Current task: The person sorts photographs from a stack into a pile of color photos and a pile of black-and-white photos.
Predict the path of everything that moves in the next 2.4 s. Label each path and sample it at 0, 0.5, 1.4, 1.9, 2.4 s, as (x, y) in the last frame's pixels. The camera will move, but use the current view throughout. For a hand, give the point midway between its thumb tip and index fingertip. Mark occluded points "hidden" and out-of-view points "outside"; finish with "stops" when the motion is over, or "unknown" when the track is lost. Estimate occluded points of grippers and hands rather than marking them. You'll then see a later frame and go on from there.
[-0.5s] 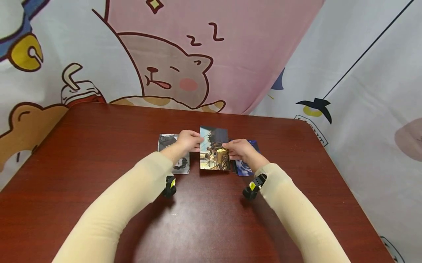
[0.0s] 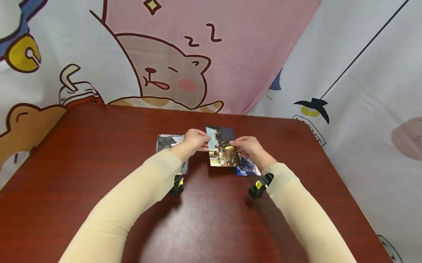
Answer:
color photo of a drum scene: (223, 147) (236, 147) (248, 150) (248, 155) (248, 156)
left hand: (215, 138) (227, 139) (237, 144) (238, 149) (238, 150)
right hand: (236, 143) (250, 143) (262, 146) (264, 151) (264, 153)

